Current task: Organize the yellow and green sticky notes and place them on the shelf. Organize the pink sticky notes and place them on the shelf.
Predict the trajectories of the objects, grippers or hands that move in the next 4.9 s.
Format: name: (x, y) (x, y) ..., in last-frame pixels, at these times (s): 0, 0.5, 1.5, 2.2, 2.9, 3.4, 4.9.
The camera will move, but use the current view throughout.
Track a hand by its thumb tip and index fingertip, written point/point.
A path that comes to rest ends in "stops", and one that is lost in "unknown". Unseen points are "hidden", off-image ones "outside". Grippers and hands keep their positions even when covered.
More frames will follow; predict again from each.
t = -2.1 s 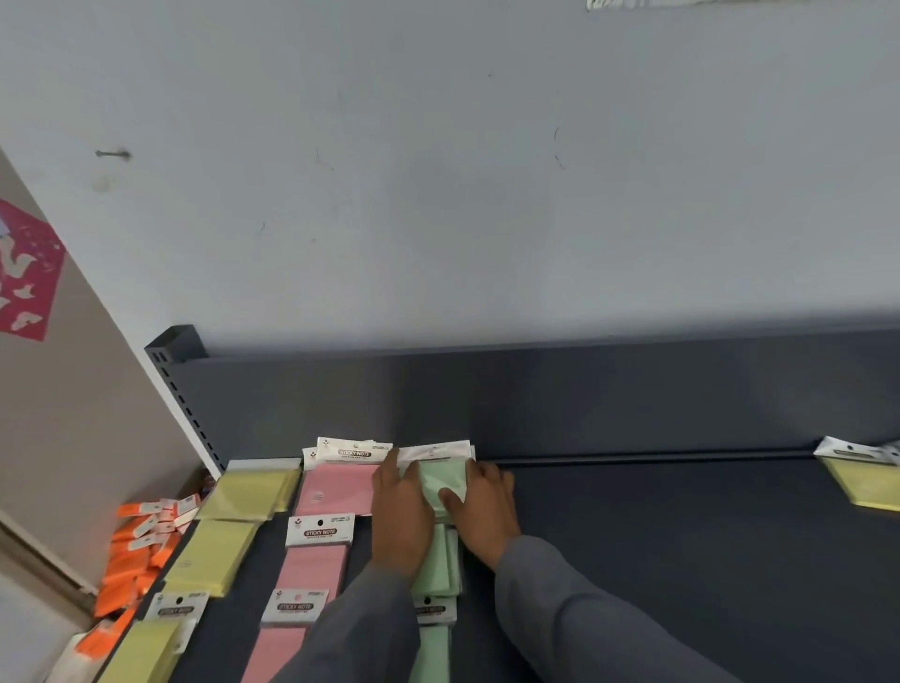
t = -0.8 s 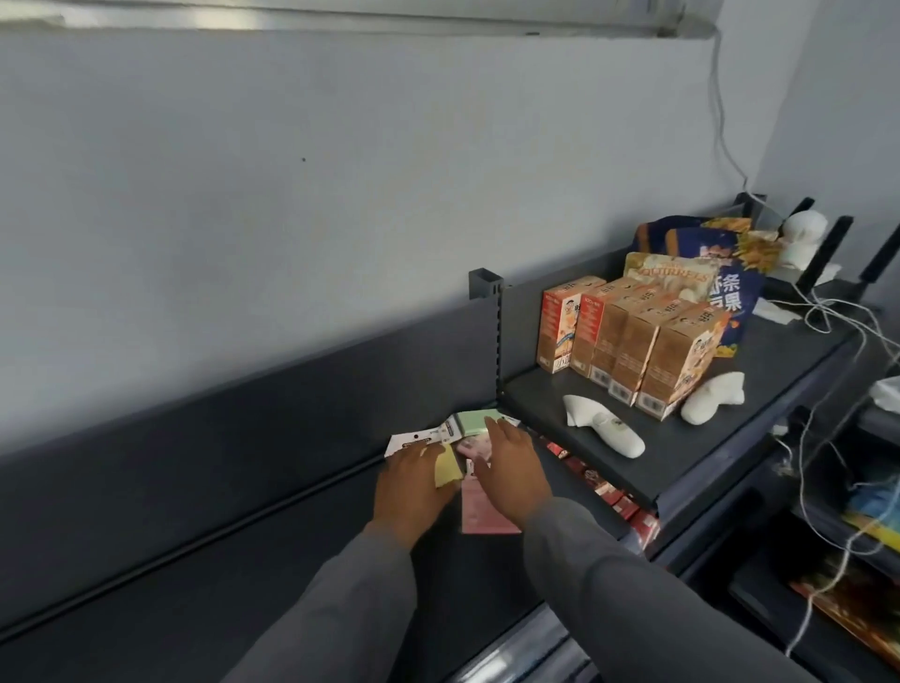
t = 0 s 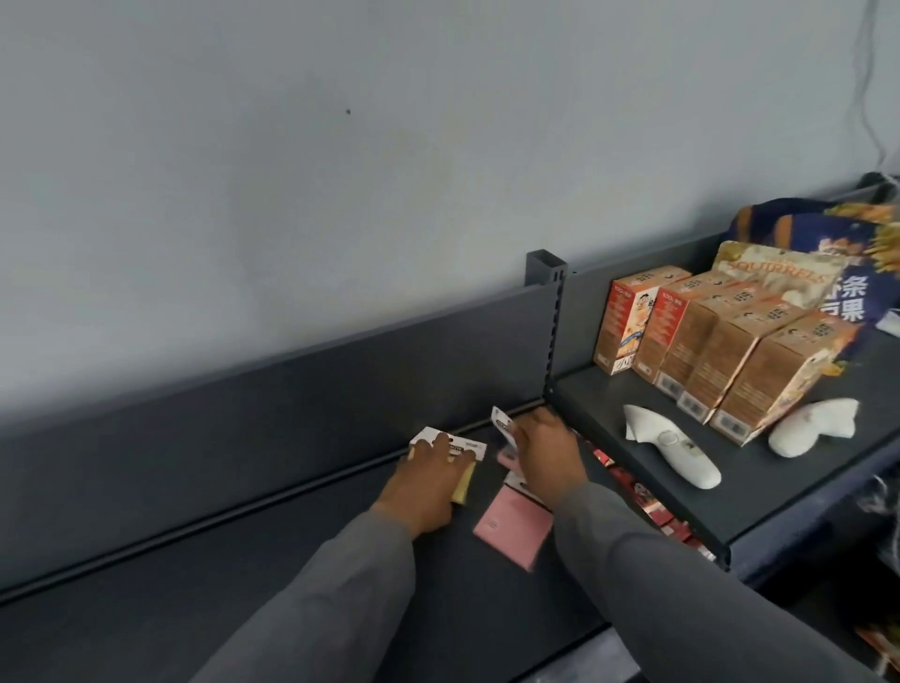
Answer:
yellow sticky note pack: (457, 469) (453, 477) outside outside outside outside outside
small green sticky note pack: (505, 425) (514, 438) outside outside outside outside outside
left hand: (441, 500)/(466, 456) (436, 499)/(445, 463) outside outside outside outside outside
right hand: (508, 448)/(514, 437) (541, 423)/(531, 438) outside outside outside outside outside

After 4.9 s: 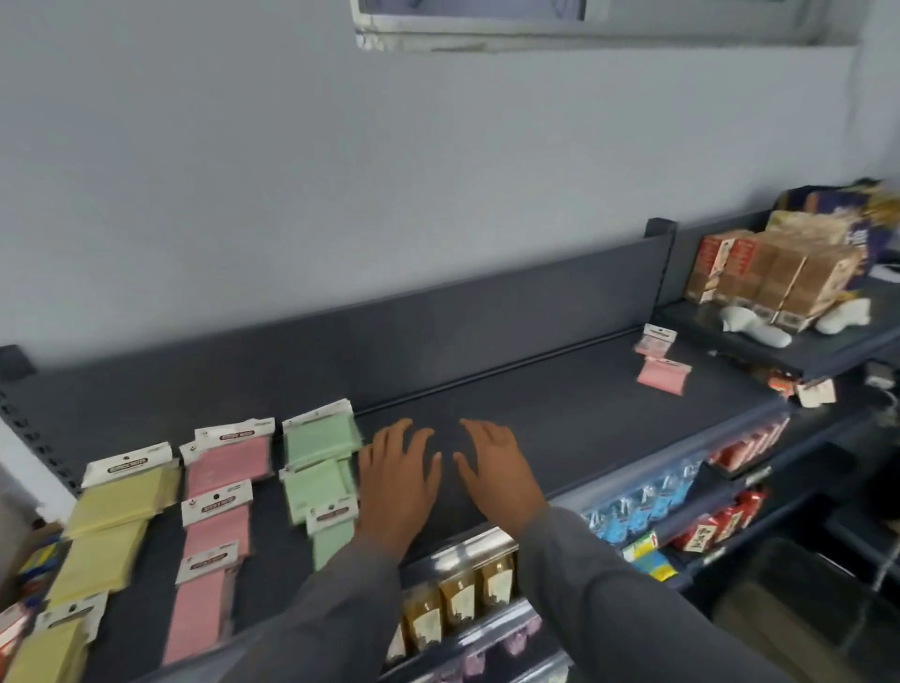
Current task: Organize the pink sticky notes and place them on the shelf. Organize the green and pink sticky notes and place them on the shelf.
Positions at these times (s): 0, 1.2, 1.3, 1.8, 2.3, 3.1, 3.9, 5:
pink sticky note pack: (664, 375) (669, 392) (670, 392) (673, 362) (578, 368) (218, 490) (205, 521) (205, 521)
small pink sticky note pack: (654, 342) (659, 336) (660, 338) (646, 333) (534, 370) (165, 493) (120, 582) (199, 593)
left hand: (434, 457)/(426, 434) (669, 351)/(649, 344) (668, 352)/(649, 341) (640, 338)/(642, 325) (523, 374)/(534, 352) (168, 481)/(171, 458) (126, 588)/(103, 542) (330, 569)/(338, 543)
right hand: (458, 453)/(466, 420) (660, 372)/(677, 364) (655, 374)/(672, 365) (674, 363)/(684, 343) (585, 380)/(580, 335) (233, 491)/(233, 437) (148, 552)/(141, 551) (342, 570)/(334, 578)

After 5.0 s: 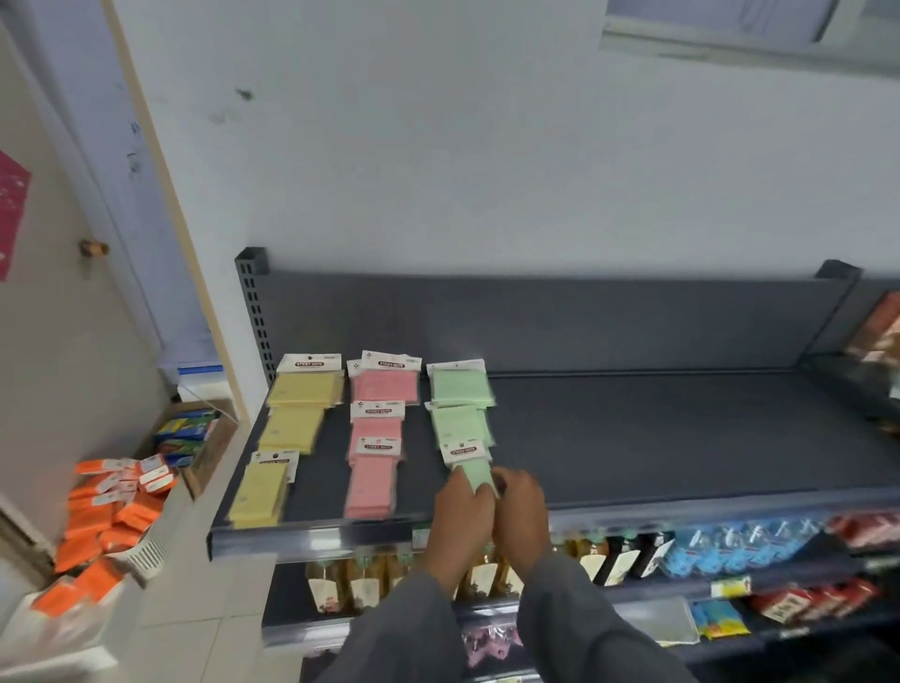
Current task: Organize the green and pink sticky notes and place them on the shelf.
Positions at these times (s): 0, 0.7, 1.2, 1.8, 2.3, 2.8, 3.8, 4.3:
left hand: (481, 488)/(486, 471) (463, 424)/(460, 406) (456, 388)/(454, 386) (409, 403)/(404, 387) (345, 455)/(367, 458) (343, 438)/(348, 446) (351, 361)/(376, 378) (360, 369)/(371, 369)
right hand: (485, 494)/(478, 497) (473, 431)/(471, 408) (492, 390)/(500, 380) (450, 390)/(459, 371) (384, 472)/(376, 464) (385, 453)/(394, 450) (393, 391)/(386, 383) (388, 394)/(398, 379)

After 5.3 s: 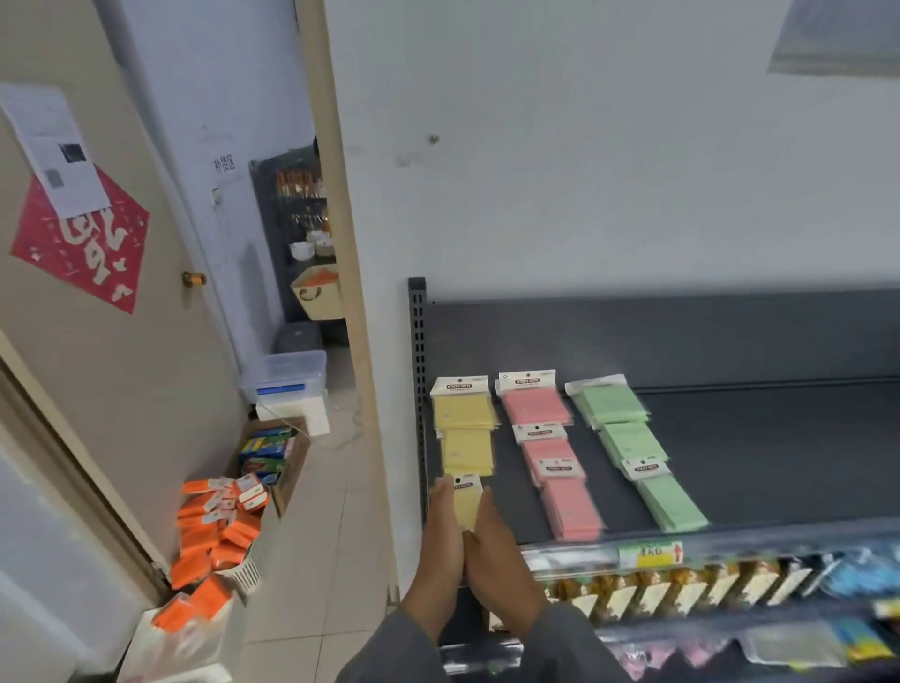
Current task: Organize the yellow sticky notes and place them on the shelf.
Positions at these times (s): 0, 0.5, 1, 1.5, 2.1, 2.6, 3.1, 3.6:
left hand: (448, 470)/(472, 480) (431, 430)/(467, 443) (451, 437)/(468, 460) (458, 410)/(456, 415) (459, 400)/(449, 401) (458, 419)/(448, 415) (447, 407)/(462, 420) (435, 438)/(455, 451)
right hand: (459, 526)/(468, 481) (489, 462)/(482, 444) (485, 472)/(473, 447) (473, 428)/(462, 409) (472, 425)/(466, 398) (472, 440)/(465, 414) (477, 429)/(473, 409) (482, 469)/(469, 443)

